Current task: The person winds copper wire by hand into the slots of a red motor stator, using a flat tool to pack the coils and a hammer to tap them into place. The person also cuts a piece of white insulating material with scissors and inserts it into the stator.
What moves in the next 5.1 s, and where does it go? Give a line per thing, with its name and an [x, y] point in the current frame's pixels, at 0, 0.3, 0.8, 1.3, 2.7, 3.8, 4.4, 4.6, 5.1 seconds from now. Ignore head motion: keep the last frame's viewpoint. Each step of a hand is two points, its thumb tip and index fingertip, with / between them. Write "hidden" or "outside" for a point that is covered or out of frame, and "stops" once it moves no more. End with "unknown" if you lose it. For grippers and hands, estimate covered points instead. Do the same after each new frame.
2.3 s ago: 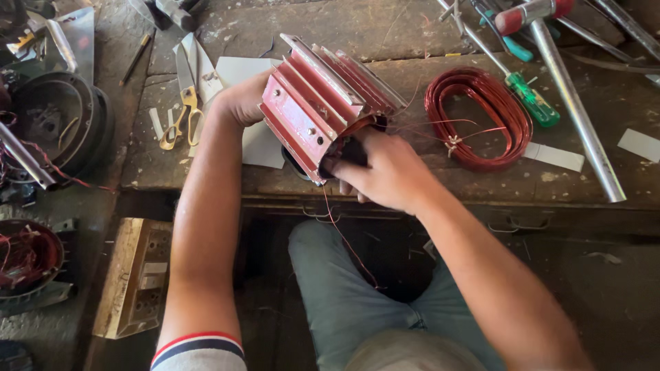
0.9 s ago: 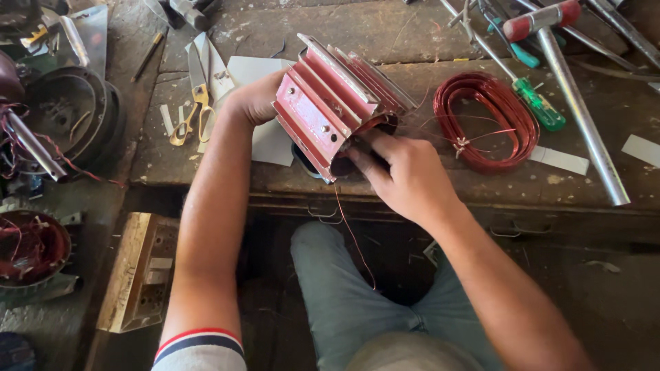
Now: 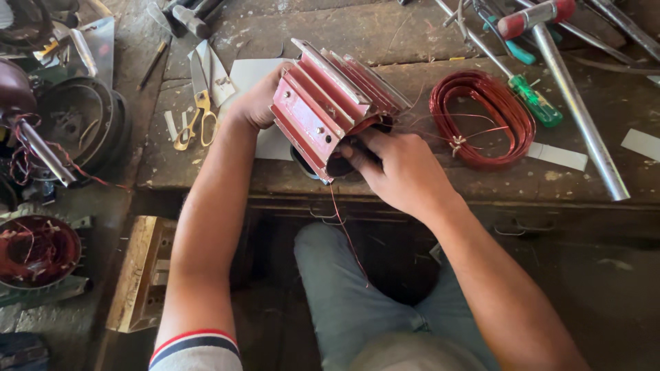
left hand: [309, 100]/[310, 75] [309, 110]/[322, 82] [311, 105]/[322, 79] [310, 111]/[325, 79] [315, 109]/[328, 80] [305, 96]/[316, 88] [308, 107]/[324, 86] stops
right hand: [347, 150]/[352, 137] [348, 156]/[352, 136] [343, 149]/[343, 131] [356, 154]/[351, 147] [345, 175]/[358, 159] [359, 163]/[356, 147] [356, 164]/[365, 145] [353, 165]/[357, 139] [356, 166]/[358, 137]

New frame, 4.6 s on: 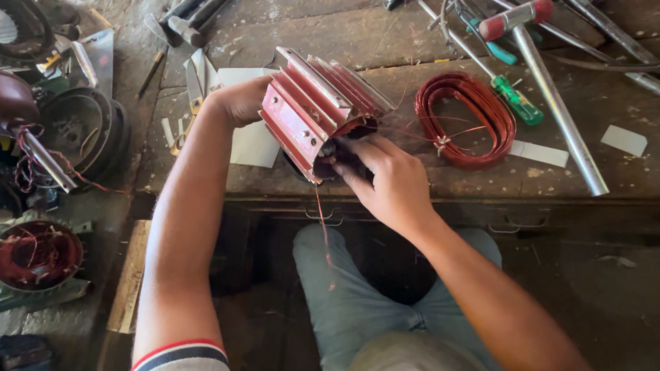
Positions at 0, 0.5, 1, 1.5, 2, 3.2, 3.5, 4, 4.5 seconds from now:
right hand: [338, 166]/[341, 141] [342, 167]/[345, 139] [344, 170]/[344, 153] [340, 185]/[348, 156] [329, 176]/[339, 156] [345, 159]/[341, 150] [337, 187]/[344, 149] [334, 186]/[344, 151] [341, 180]/[345, 161]

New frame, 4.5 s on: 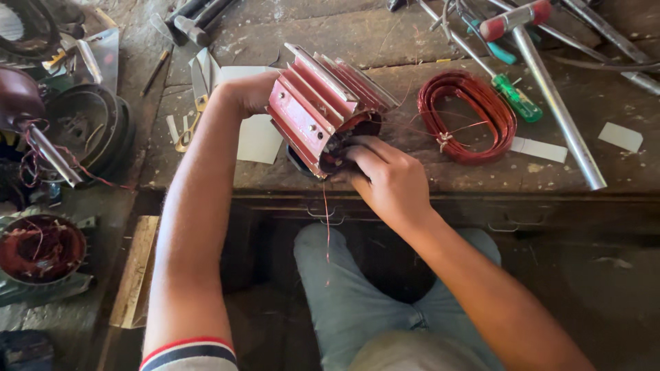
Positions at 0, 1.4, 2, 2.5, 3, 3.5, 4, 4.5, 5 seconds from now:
left hand: [302, 112]/[316, 93] [304, 109]/[318, 98] [303, 113]/[314, 96] [299, 118]/[315, 91] [302, 117]/[314, 105] [302, 120]/[314, 104] [165, 134]/[205, 131] [360, 256]/[356, 240] [364, 256]/[360, 248]
right hand: [346, 174]/[350, 155] [341, 174]/[339, 153] [339, 173]/[340, 157] [350, 161]/[343, 148] [350, 171]/[341, 155] [345, 183]/[342, 163] [403, 232]/[411, 200] [396, 253]/[391, 239] [378, 264]/[383, 248]

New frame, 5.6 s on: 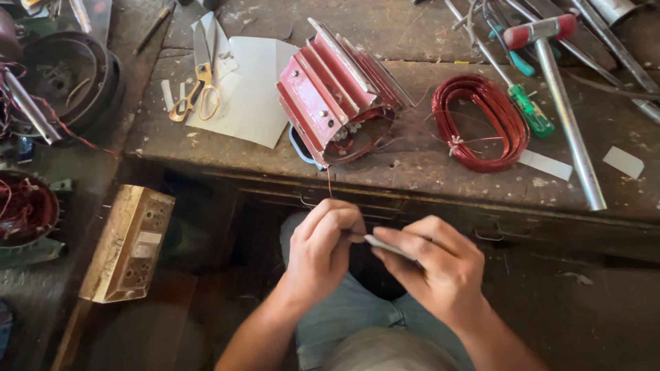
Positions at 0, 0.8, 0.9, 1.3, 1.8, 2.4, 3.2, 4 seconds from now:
white insulation strip: [384, 245] [366, 146] [366, 146] [357, 148] [351, 138] hidden hidden hidden
left hand: [347, 228]/[358, 219] [291, 72]/[298, 82] [289, 72]/[298, 73] [288, 70]/[301, 73] [292, 73]/[304, 74] [291, 72]/[303, 64] [289, 72]/[303, 70] [284, 78]/[300, 74]
right hand: [379, 249]/[385, 235] [360, 143]/[366, 138] [359, 140]/[364, 136] [355, 163]/[362, 142] [362, 157]/[357, 146] [359, 149]/[349, 138] [360, 150]/[351, 140] [369, 162]/[365, 151]

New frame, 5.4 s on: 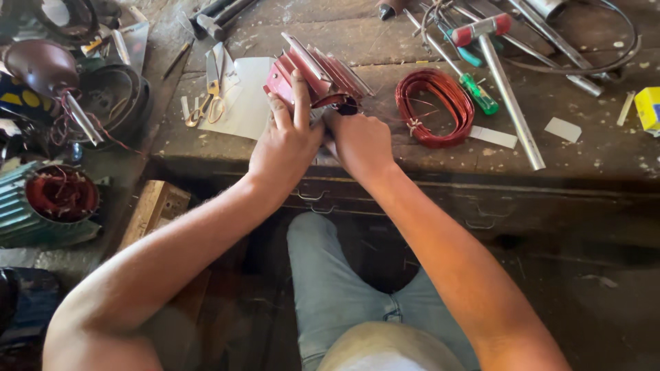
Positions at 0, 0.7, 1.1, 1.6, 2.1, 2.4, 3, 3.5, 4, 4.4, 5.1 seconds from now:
red finned motor stator: [315, 85] [313, 95] [308, 96] [317, 106] [297, 103] [306, 95] [309, 92] stops
left hand: [303, 130]/[308, 107] [312, 108]/[321, 46] [309, 109]/[313, 52] [308, 84]/[299, 76] [309, 158]/[293, 137] [326, 160]/[315, 136] [330, 159]/[319, 133] [327, 153]/[317, 125] [329, 168]/[323, 131] [338, 149]/[327, 128] [293, 49]/[290, 43]
right hand: [326, 137]/[332, 126] [335, 155]/[326, 142] [333, 152]/[328, 142] [368, 156]/[363, 138] [329, 143]/[320, 124] [348, 134]/[334, 125] [337, 145]/[334, 123] [343, 133]/[340, 119] [339, 125]/[351, 93] [342, 122]/[354, 91] [363, 137]/[364, 112]

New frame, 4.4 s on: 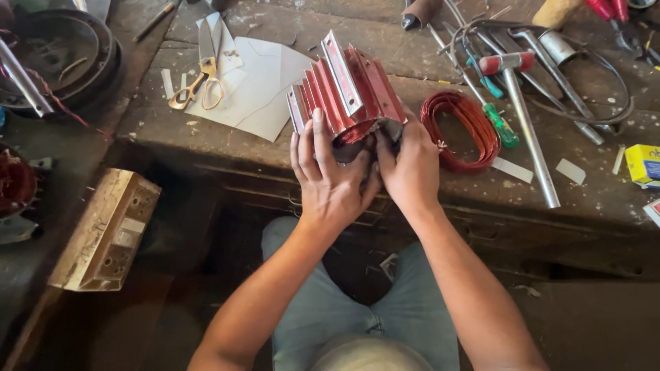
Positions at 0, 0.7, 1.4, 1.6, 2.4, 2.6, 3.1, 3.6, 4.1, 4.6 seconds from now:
red finned motor stator: [345, 96] [356, 95] [343, 93] [357, 81] [342, 119] [340, 120] [345, 119] [340, 122] stops
left hand: [375, 165]/[368, 141] [362, 49]/[353, 41] [398, 8]/[364, 37] [366, 39]/[348, 63] [329, 159]/[302, 109] [337, 168]/[305, 116] [362, 167]/[323, 104] [388, 205]/[378, 189] [387, 230]/[386, 221] [388, 253]/[406, 230]
right hand: [379, 135]/[398, 104] [410, 157]/[415, 131] [431, 143]/[436, 139] [435, 134]/[439, 133] [379, 137]/[395, 122] [393, 142]/[408, 117] [424, 232]/[426, 199] [426, 198]/[439, 177] [440, 208]/[449, 200] [451, 163]/[456, 144]

